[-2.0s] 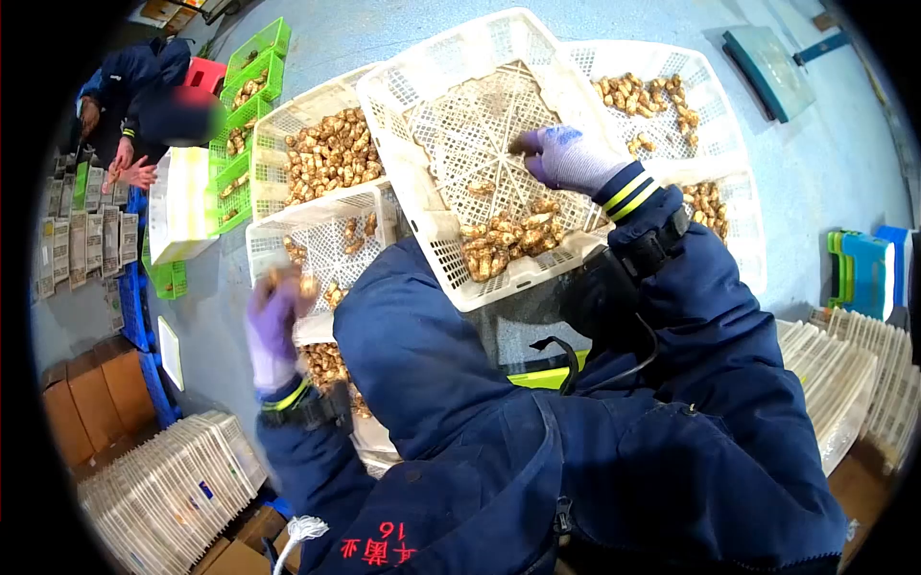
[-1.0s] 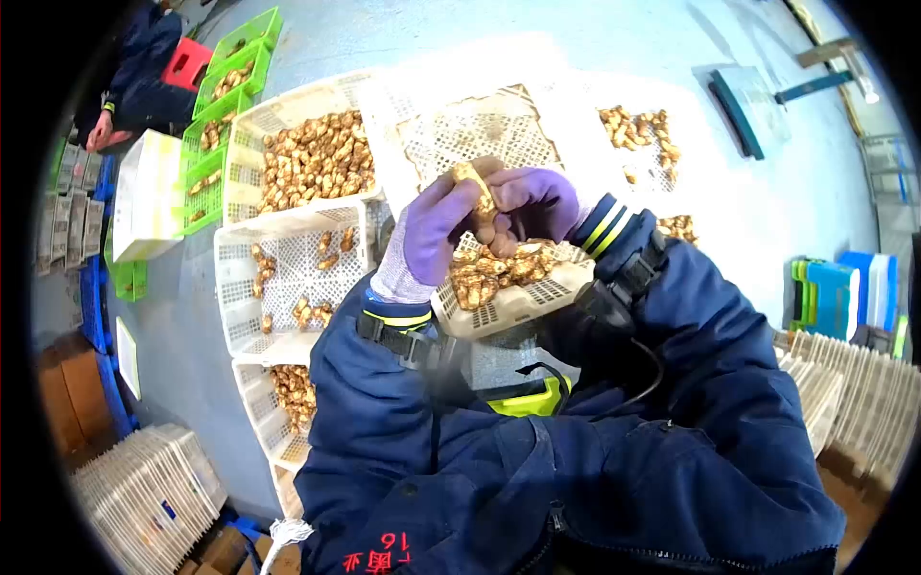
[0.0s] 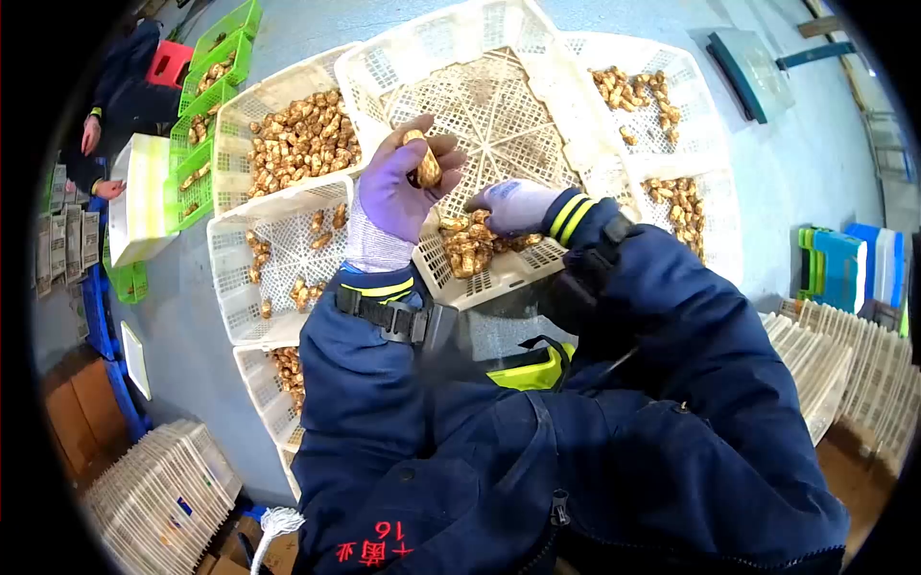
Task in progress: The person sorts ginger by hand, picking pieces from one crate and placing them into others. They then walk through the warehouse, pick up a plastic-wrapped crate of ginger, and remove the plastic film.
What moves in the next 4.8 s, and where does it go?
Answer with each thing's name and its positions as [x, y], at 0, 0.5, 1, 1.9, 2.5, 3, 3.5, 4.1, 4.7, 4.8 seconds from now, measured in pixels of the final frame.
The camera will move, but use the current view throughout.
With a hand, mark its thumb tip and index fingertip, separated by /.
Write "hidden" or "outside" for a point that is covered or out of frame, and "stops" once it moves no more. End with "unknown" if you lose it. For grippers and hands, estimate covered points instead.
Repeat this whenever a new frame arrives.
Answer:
white perforated plastic crate: [482, 147] [482, 147] [482, 147] [482, 147] [490, 124] stops
pale-tipped ginger piece: [423, 158] [344, 187] [416, 160] hidden hidden hidden hidden hidden hidden hidden
left hand: [411, 137]/[426, 119] [322, 158]/[336, 139] [380, 125]/[425, 116] [392, 136]/[361, 130] [407, 147]/[394, 136] [392, 157]/[371, 148] [412, 136]/[416, 124] [325, 126]/[345, 107] [460, 143]/[463, 126] [473, 149]/[464, 123]
right hand: [494, 222]/[471, 209] [448, 227]/[454, 216] [514, 132]/[480, 139] [672, 174]/[670, 150] [481, 189]/[459, 167] [487, 193]/[485, 179] [558, 148]/[544, 139] [484, 131]/[488, 118] [526, 105]/[501, 69] [520, 101]/[498, 82]

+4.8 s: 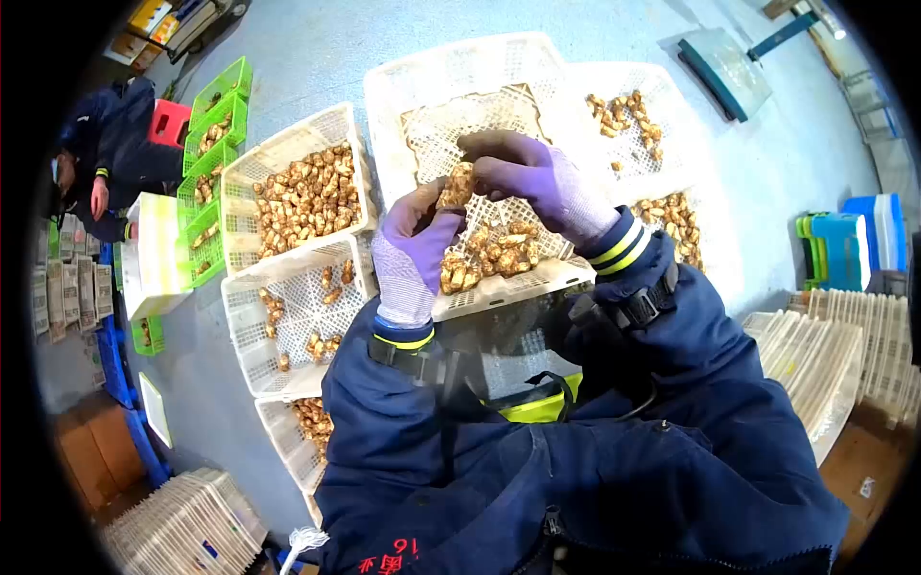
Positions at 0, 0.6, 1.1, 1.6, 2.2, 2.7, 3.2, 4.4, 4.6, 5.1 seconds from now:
knobby ginger piece: hidden hidden hidden [408, 216] [395, 242] [398, 239] [372, 211] [430, 221] [459, 198] [459, 223]
oblong ginger piece: hidden hidden hidden hidden hidden hidden [468, 202] [530, 167] [513, 167] [473, 168]
curved ginger piece: hidden hidden hidden hidden hidden hidden [485, 186] [549, 128] [516, 153] [560, 114]
left hand: [453, 212]/[443, 187] [468, 202]/[471, 185] [345, 194]/[369, 178] [425, 214]/[393, 191] [405, 232]/[394, 228] [406, 228]/[396, 225] [397, 204]/[390, 189] [426, 181]/[433, 167] [486, 186]/[483, 165] [453, 179]/[467, 161]
right hand: [484, 166]/[466, 147] [485, 185]/[468, 173] [472, 247]/[468, 233] [423, 195]/[416, 204] [448, 282]/[451, 263] [471, 282]/[450, 272] [481, 216]/[458, 203] [531, 138]/[516, 117] [492, 167]/[488, 136] [587, 108]/[558, 94]

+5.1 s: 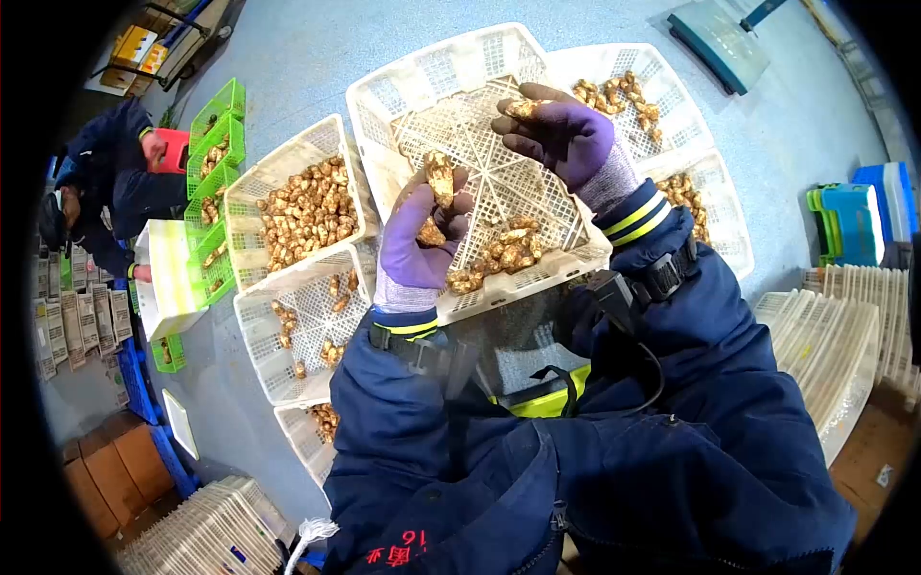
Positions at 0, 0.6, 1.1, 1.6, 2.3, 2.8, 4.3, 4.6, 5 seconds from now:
curved ginger piece: [524, 109] [540, 153] [541, 145] hidden hidden hidden hidden hidden hidden
left hand: [417, 192]/[434, 169] [493, 181]/[490, 162] [358, 178]/[413, 144] [424, 185]/[424, 154] [461, 192]/[466, 174] [336, 189]/[379, 180] [312, 208]/[352, 185] [332, 198]/[369, 181] [457, 212]/[457, 188]
right hand: [549, 100]/[521, 89] [566, 169]/[509, 103] [540, 144]/[525, 132] [491, 186]/[483, 156] [479, 205]/[477, 209] [522, 240]/[495, 227] [518, 289]/[518, 270] [513, 266]/[514, 263] [487, 180]/[465, 181]

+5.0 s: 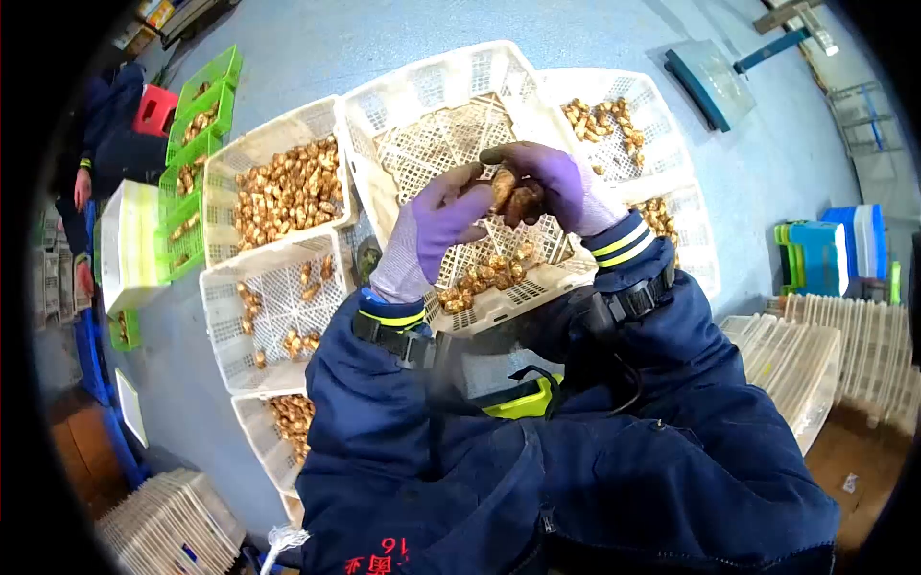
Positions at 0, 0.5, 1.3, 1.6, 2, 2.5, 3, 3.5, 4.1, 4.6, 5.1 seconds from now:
oblong ginger piece: [501, 187] [483, 155] [482, 194] [446, 179] [429, 169] [443, 185] [473, 186] [472, 186] [325, 198] [347, 209] [431, 195]
long ginger piece: [522, 203] [542, 150] [501, 172] [490, 160] [514, 175] [498, 168] [503, 196] [501, 194] [362, 205] [380, 243] [454, 242]
mottled ginger piece: hidden hidden hidden hidden hidden hidden hidden hidden hidden [457, 206] [474, 171]
left hand: [486, 195]/[478, 176] [487, 180]/[498, 176] [481, 168]/[506, 170] [489, 179]/[478, 153] [472, 172]/[472, 160] [475, 182]/[470, 176] [490, 186]/[505, 191] [491, 190]/[511, 187] [342, 188]/[359, 156] [375, 211]/[387, 192] [464, 190]/[463, 181]
right hand: [516, 170]/[491, 170] [579, 138]/[543, 112] [541, 167]/[514, 119] [537, 140]/[513, 133] [540, 150]/[513, 130] [521, 163]/[505, 128] [525, 180]/[498, 153] [526, 171]/[496, 151] [512, 229]/[505, 222] [472, 200]/[462, 201] [521, 142]/[502, 139]

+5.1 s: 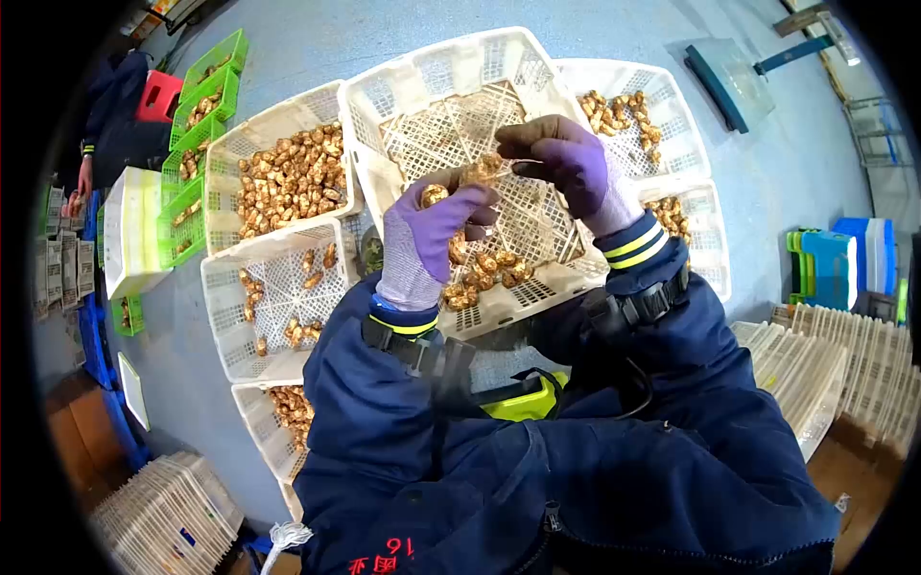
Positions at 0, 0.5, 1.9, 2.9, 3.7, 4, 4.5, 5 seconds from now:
oblong ginger piece: [435, 196] [458, 203] [288, 215] hidden hidden hidden hidden hidden
long ginger piece: [458, 247] hidden [328, 250] hidden hidden hidden hidden hidden
mottled ginger piece: [482, 170] [499, 168] [323, 199] hidden hidden hidden hidden hidden
stubby brown ginger piece: hidden hidden hidden [439, 228] [502, 173] [471, 189] [341, 193] [411, 213]
left hand: [471, 192]/[470, 180] [500, 198]/[488, 165] [294, 200]/[317, 173] [180, 436]/[184, 409] [501, 196]/[487, 159] [469, 199]/[478, 197] [333, 217]/[351, 160] [401, 198]/[427, 182]
right hand: [536, 140]/[514, 135] [520, 170]/[503, 141] [473, 253]/[478, 251] [439, 202]/[430, 205] [519, 164]/[506, 151] [525, 162]/[501, 125] [501, 259]/[504, 250] [502, 212]/[478, 232]

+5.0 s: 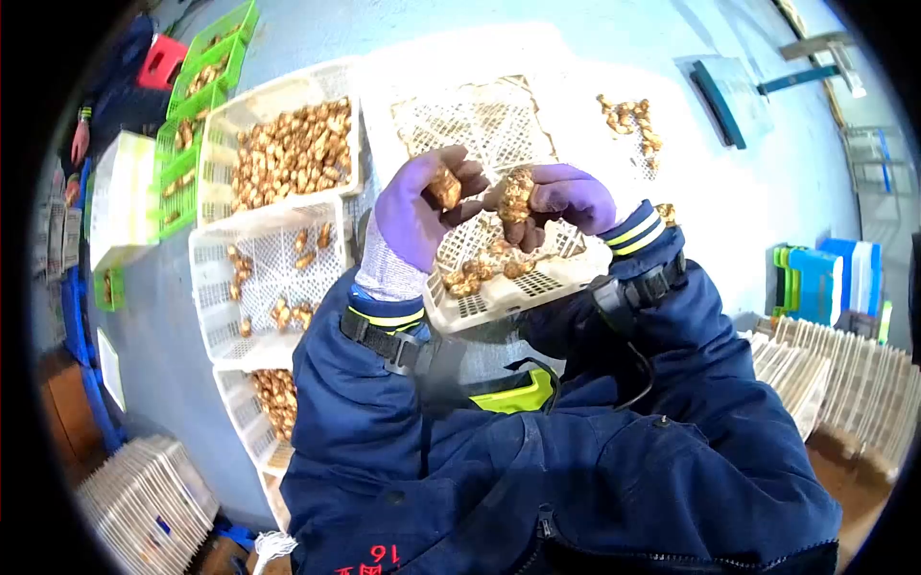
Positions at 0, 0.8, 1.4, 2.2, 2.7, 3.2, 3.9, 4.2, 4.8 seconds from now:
white perforated plastic crate: [478, 167] [478, 167] [478, 167] [478, 167] [478, 167] [478, 167] [493, 173] stops
stubby brown ginger piece: [445, 187] [535, 175] [513, 170] [493, 161] [512, 166] [695, 229] hidden hidden hidden
stubby mottled ginger piece: [517, 197] [560, 164] [536, 161] [544, 179] [603, 193] [711, 215] hidden hidden hidden
left hand: [438, 169]/[463, 158] [569, 184]/[554, 147] [557, 168]/[536, 144] [531, 153]/[524, 159] [539, 181]/[538, 171] [629, 182]/[600, 151] [513, 232]/[510, 208] [511, 226]/[510, 217] [518, 274]/[503, 257]
right hand: [537, 196]/[509, 214] [596, 178]/[585, 166] [570, 160]/[552, 164] [569, 172]/[543, 172] [617, 204]/[598, 178] [740, 199]/[728, 182] [611, 205]/[617, 209] [616, 208]/[621, 215] [622, 212]/[629, 192]

